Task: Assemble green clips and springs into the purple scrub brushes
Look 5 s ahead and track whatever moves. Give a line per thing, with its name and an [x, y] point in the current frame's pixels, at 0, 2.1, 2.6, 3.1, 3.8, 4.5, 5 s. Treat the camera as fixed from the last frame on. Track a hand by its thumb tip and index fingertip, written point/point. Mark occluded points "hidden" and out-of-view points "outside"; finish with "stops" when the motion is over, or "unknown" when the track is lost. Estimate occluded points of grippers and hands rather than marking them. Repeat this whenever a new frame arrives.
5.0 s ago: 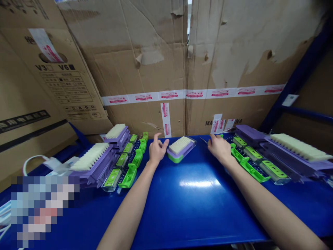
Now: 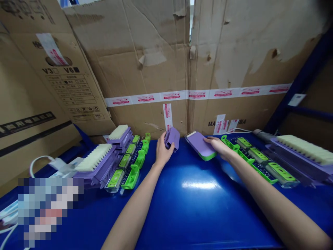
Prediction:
purple scrub brush with green end cap: [201, 146] hidden [247, 132] [255, 136] stops
purple scrub brush body: [172, 138] [170, 137] [170, 137] [171, 137] [172, 137] [179, 141] [187, 146]
green clip: [264, 174] [264, 174] [264, 174] [264, 174] [235, 172] [194, 149] [201, 141]
left hand: [172, 143]/[166, 132] [168, 143]/[164, 134] [169, 143]/[165, 134] [169, 142]/[169, 137] [178, 144]/[170, 138] [173, 144]/[174, 139] [187, 155]/[182, 144]

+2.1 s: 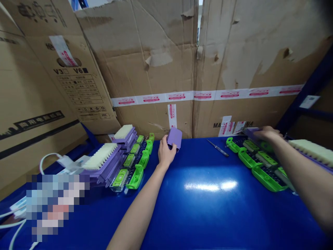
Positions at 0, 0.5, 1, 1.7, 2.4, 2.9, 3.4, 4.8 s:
purple scrub brush with green end cap: hidden [254, 135] [265, 139] stops
purple scrub brush body: [175, 138] [175, 138] [175, 138] [177, 138] [184, 142] [192, 147] [189, 149] [186, 147]
green clip: [268, 178] [268, 178] [268, 178] [242, 176] [199, 150] [206, 143] [200, 145] [199, 145]
left hand: [173, 144]/[168, 135] [173, 144]/[169, 135] [173, 143]/[173, 138] [182, 145]/[174, 139] [177, 145]/[178, 140] [192, 157]/[187, 145] [194, 160]/[190, 140] [191, 155]/[187, 139]

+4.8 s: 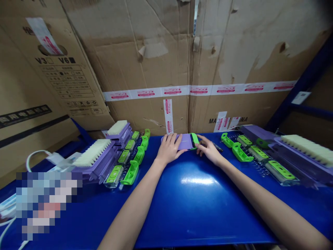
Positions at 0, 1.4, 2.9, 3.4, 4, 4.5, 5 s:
purple scrub brush body: [181, 142] [174, 145] [180, 139] [182, 144] [180, 141] [180, 139] [179, 138]
green clip: [195, 140] [188, 145] [199, 143] [202, 141] [202, 141] [196, 140] [194, 140]
left hand: [186, 150]/[182, 135] [184, 151]/[184, 137] [184, 147]/[175, 136] [182, 146]/[184, 141] [187, 151]/[182, 137] stops
right hand: [194, 144]/[194, 135] [188, 154]/[190, 138] [199, 139]/[200, 137] [203, 138]/[204, 136] [202, 137]/[203, 136] [196, 136]/[196, 135] [195, 135]/[194, 136]

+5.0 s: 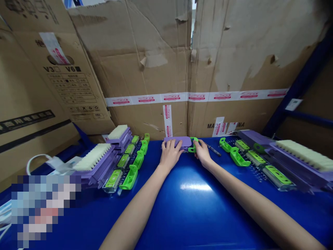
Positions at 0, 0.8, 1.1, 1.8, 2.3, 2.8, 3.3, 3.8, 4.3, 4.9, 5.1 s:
purple scrub brush body: [178, 143] [180, 143] [180, 144] [175, 149] [175, 149] [175, 149] [175, 149] [176, 150] [180, 146] [177, 143] [177, 143]
green clip: [193, 144] [191, 148] [192, 146] [189, 145] [189, 148] [190, 146] [189, 145] hidden hidden [186, 147] [186, 148]
left hand: [182, 150]/[182, 141] [184, 152]/[185, 142] [188, 156]/[184, 140] [186, 154]/[180, 141] [187, 155]/[180, 142] [185, 154]/[181, 140] [183, 154]/[181, 140] [183, 155]/[185, 143] [187, 155]/[182, 142] [182, 150]/[176, 141] [181, 149]/[176, 141]
right hand: [194, 140]/[192, 140] [190, 141]/[188, 143] [189, 143]/[188, 140] [189, 146]/[187, 140] [191, 147]/[189, 140] [192, 146]/[190, 139] [190, 147]/[188, 140] [188, 148]/[184, 141] [191, 143]/[189, 140] [194, 143]/[192, 140] [193, 143]/[192, 140]

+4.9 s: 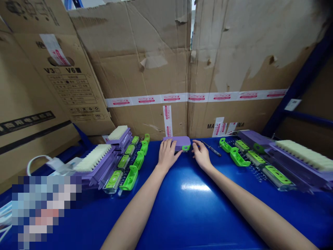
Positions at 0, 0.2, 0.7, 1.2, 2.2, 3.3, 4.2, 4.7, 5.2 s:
green clip: [186, 148] [186, 148] [185, 147] [189, 143] stops
left hand: [182, 150]/[176, 141] [181, 150]/[176, 141] [179, 148]/[166, 139] [175, 149]/[169, 139] stops
right hand: [193, 143]/[192, 140] [193, 144]/[192, 141] [193, 144]/[191, 141] [193, 144]/[190, 141] [192, 145]/[190, 142] [206, 139]/[204, 137] [231, 135]/[232, 134] [262, 169]/[260, 159] [282, 189]/[288, 172]

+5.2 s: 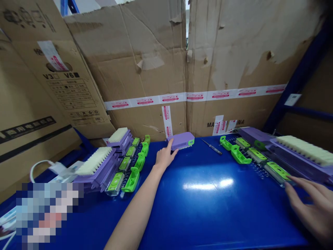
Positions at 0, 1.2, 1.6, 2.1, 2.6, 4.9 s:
left hand: [177, 150]/[171, 139] [177, 150]/[172, 139] [177, 150]/[171, 139] [177, 150]/[172, 139] [177, 150]/[171, 139] [175, 150]/[173, 148]
right hand: [285, 185]/[290, 169] [257, 173]/[256, 167] [260, 171]/[258, 166] [246, 158]/[246, 152] [226, 146]/[222, 145] unknown

